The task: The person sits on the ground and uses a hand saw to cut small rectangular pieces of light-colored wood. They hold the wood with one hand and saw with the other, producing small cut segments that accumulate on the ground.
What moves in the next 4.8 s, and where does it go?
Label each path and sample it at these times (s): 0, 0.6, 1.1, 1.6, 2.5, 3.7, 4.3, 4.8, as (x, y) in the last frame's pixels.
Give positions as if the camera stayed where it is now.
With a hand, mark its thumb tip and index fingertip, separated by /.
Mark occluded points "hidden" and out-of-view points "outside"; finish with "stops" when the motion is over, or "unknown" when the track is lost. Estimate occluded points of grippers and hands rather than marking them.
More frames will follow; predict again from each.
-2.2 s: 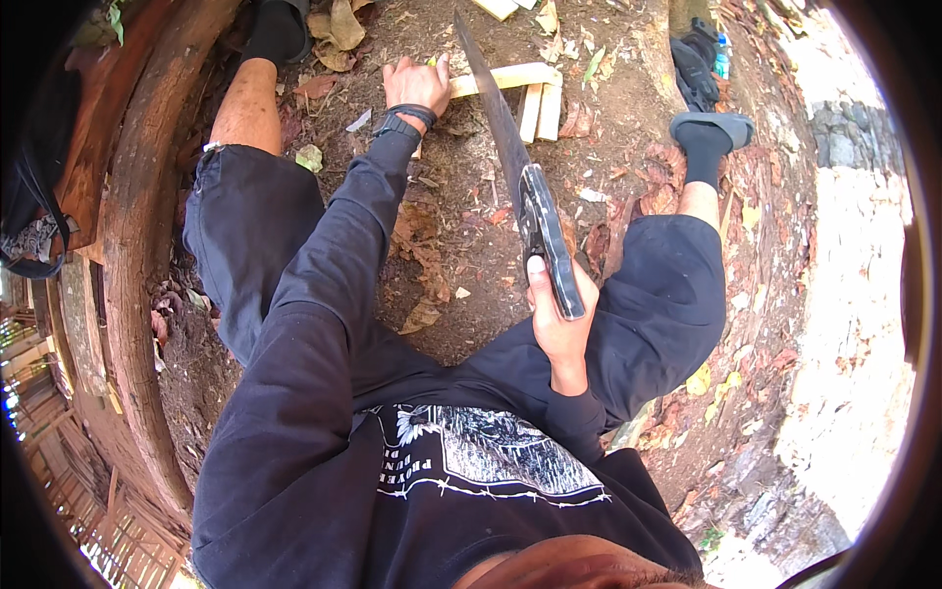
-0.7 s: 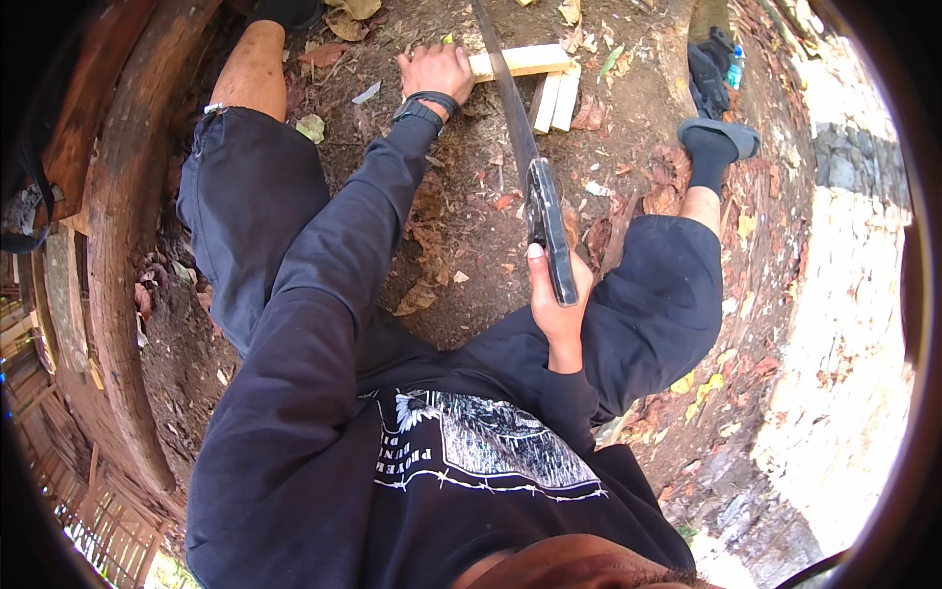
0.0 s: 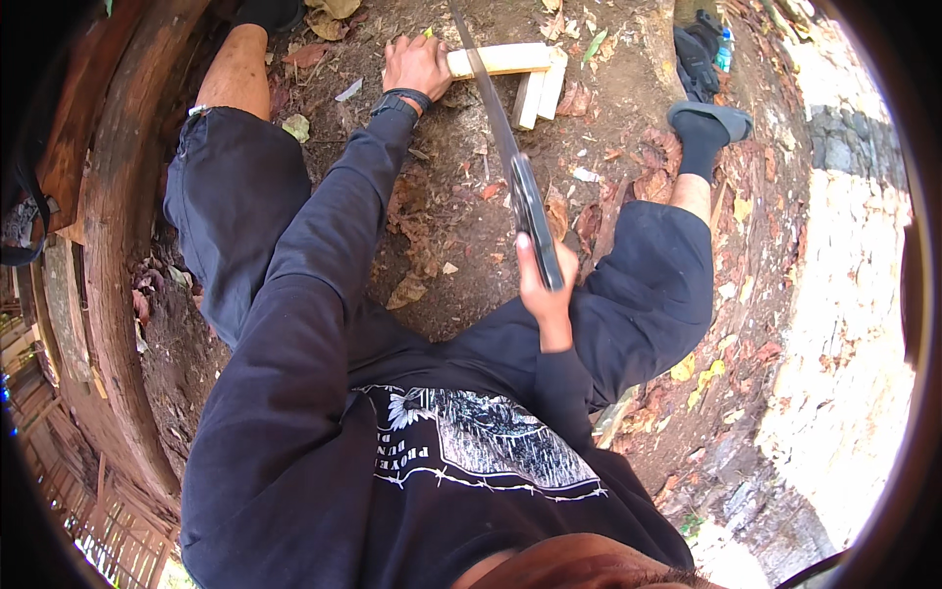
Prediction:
hand saw with black handle: (514, 153) (501, 116) (496, 115) (500, 131) (489, 105) (504, 168) (564, 169) (562, 152)
long pale wooden plank: (473, 62) (476, 61) (472, 59) (472, 62) (472, 58) (447, 26) (474, 39) (473, 57)
left hand: (443, 46)/(435, 48) (446, 49)/(439, 48) (443, 46)/(436, 45) (443, 43)/(436, 42) (441, 41)/(434, 40) (408, 21)/(403, 30) (437, 26)/(429, 29) (442, 43)/(425, 55)
right hand: (522, 243)/(524, 254) (504, 202)/(506, 216) (498, 195)/(500, 200) (499, 208)/(500, 208) (490, 183)/(496, 198) (524, 275)/(537, 290) (592, 276)/(590, 283) (588, 266)/(607, 286)

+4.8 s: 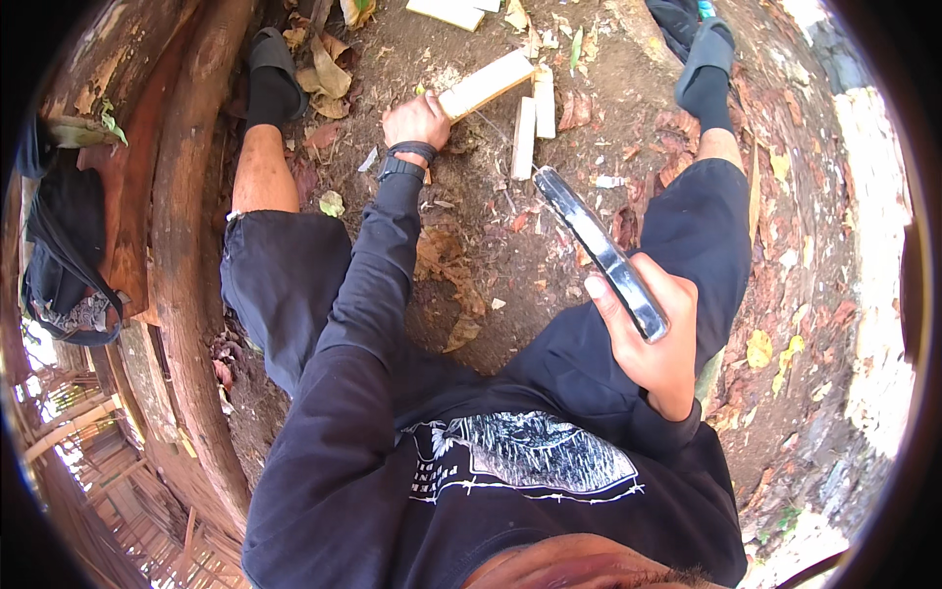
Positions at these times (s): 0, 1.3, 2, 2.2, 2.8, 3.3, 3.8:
hand saw with black handle: (539, 177) (637, 137) (634, 139) (636, 139) (628, 140) stops
long pale wooden plank: (464, 99) (423, 115) (423, 115) (423, 115) (421, 113) (425, 102) (463, 89)
short narrow wooden block: (524, 138) (517, 130) (525, 86) stops
left hand: (432, 95)/(423, 109) (522, 139)/(497, 124) (559, 141)/(526, 83) (557, 138)/(537, 90) (434, 97)/(418, 88) (437, 115)/(412, 94) (469, 110)/(442, 76)
right hand: (592, 282)/(618, 296) (655, 246)/(652, 235) (651, 245)/(648, 234) (651, 246)/(648, 235) (647, 246)/(643, 242) stops

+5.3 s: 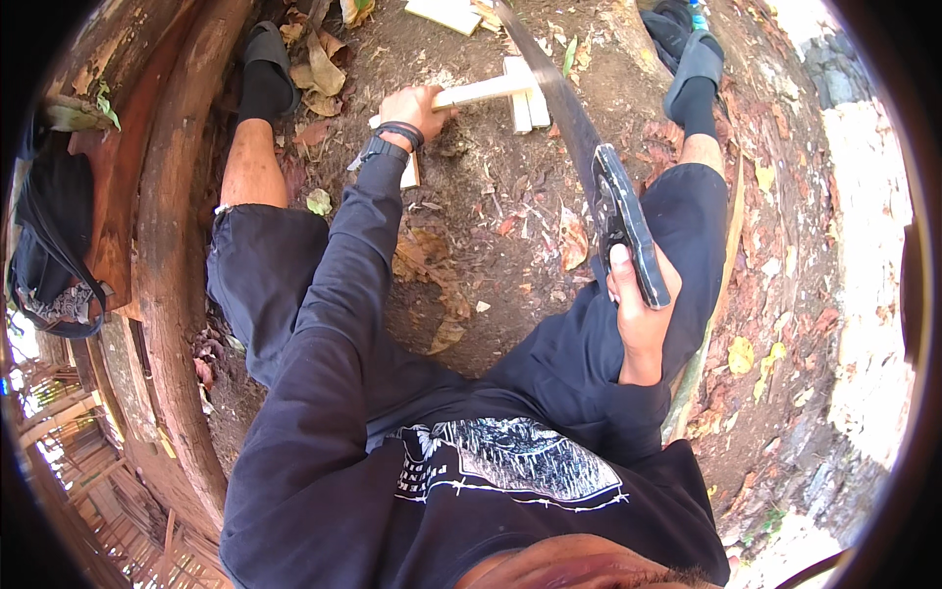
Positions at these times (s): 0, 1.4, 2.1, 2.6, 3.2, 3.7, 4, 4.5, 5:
hand saw with black handle: (593, 153) (512, 159) (509, 167) (512, 171) (509, 168) (516, 185) (502, 156) (488, 136) (491, 137)
right hand: (616, 248)/(613, 248) (540, 247)/(541, 250) (536, 253)/(541, 262) (535, 257)/(541, 266) (534, 256)/(540, 264) (535, 269)/(537, 272) (523, 242)/(523, 243) (509, 212)/(515, 225) (515, 220)/(519, 225)

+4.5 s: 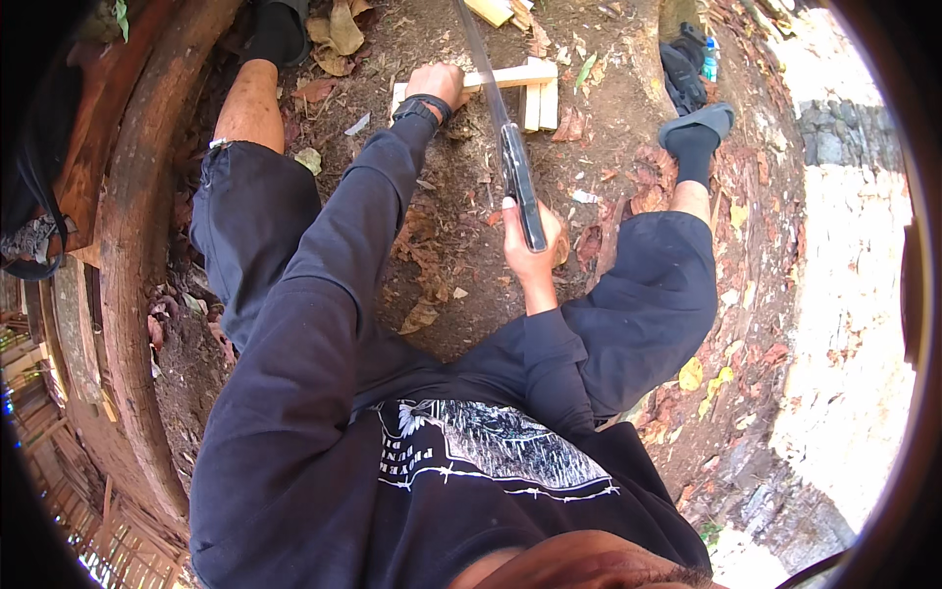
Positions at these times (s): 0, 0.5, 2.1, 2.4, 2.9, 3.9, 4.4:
hand saw with black handle: (505, 127) (508, 128) (525, 223) (503, 117) (505, 130) (535, 249) (516, 196)
right hand: (510, 203)/(513, 216) (516, 211)/(517, 218) (528, 298)/(530, 301) (502, 191)/(505, 201) (509, 208)/(511, 216) (538, 328)/(541, 333) (516, 281)/(520, 284)

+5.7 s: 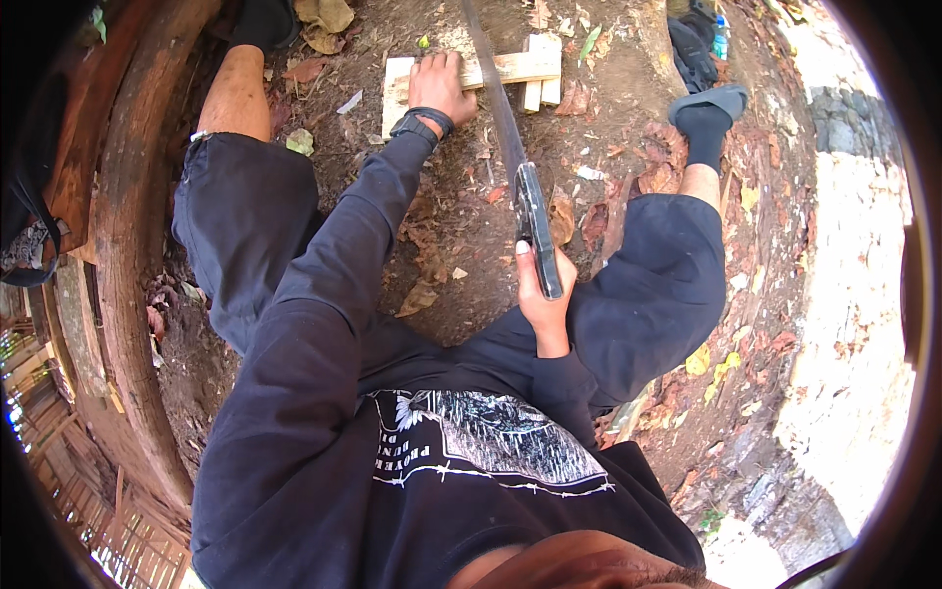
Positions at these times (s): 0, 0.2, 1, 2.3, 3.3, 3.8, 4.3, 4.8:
hand saw with black handle: (518, 162) (513, 161) (509, 132) (522, 176) (502, 115) (510, 132) (526, 191) (533, 229)
left hand: (467, 89)/(455, 56) (466, 83)/(456, 58) (461, 50)/(447, 73) stops
right hand: (519, 244)/(523, 255) (514, 246)/(522, 260) (510, 211)/(510, 213) (523, 259)/(524, 256) (501, 193)/(503, 198) (506, 213)/(510, 218) (532, 273)/(535, 279) (531, 310)/(535, 302)

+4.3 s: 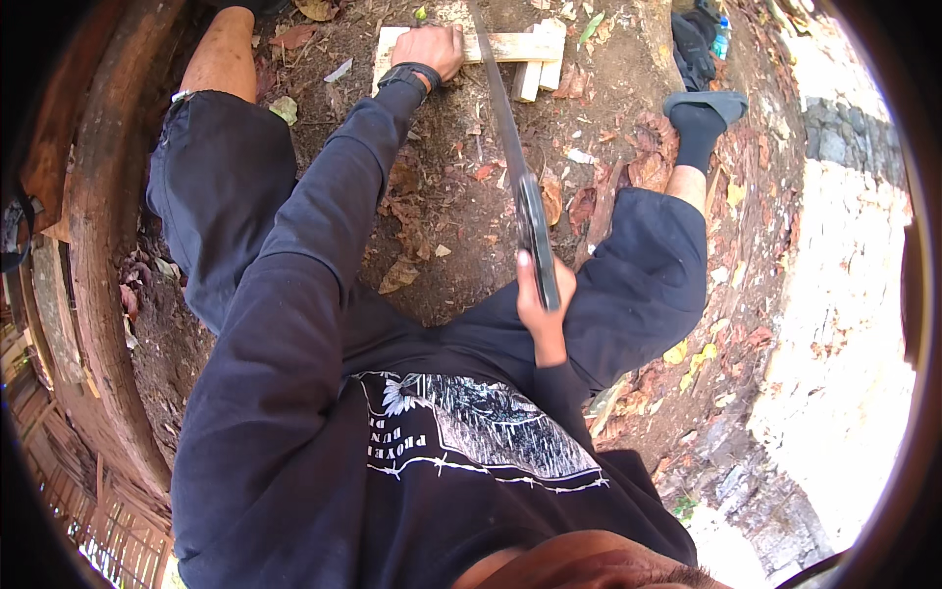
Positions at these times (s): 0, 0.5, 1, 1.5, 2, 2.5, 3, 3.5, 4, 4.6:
hand saw with black handle: (520, 171) (523, 210) (518, 206) (536, 204) (511, 194) (506, 132) (504, 138) (504, 141) (513, 171) (500, 179)
long pale wooden plank: (474, 47) (476, 45) (478, 48) (476, 43) (468, 33) (471, 36) (479, 27) (472, 48) stops
left hand: (462, 28)/(443, 45) (461, 23)/(444, 43) (462, 26)/(445, 43) (465, 24)/(447, 40) (453, 14)/(437, 27) (458, 20)/(443, 30) (455, 14)/(444, 26) (461, 31)/(447, 40) (452, 26)/(435, 41) (457, 27)/(439, 44)
right hand: (520, 254)/(522, 260) (517, 292)/(522, 284) (514, 286)/(516, 280) (543, 288)/(547, 299) (510, 277)/(514, 290) (504, 216)/(509, 230) (505, 228)/(511, 237) (499, 220)/(501, 231) (515, 256)/(517, 251) (496, 261)/(497, 260)

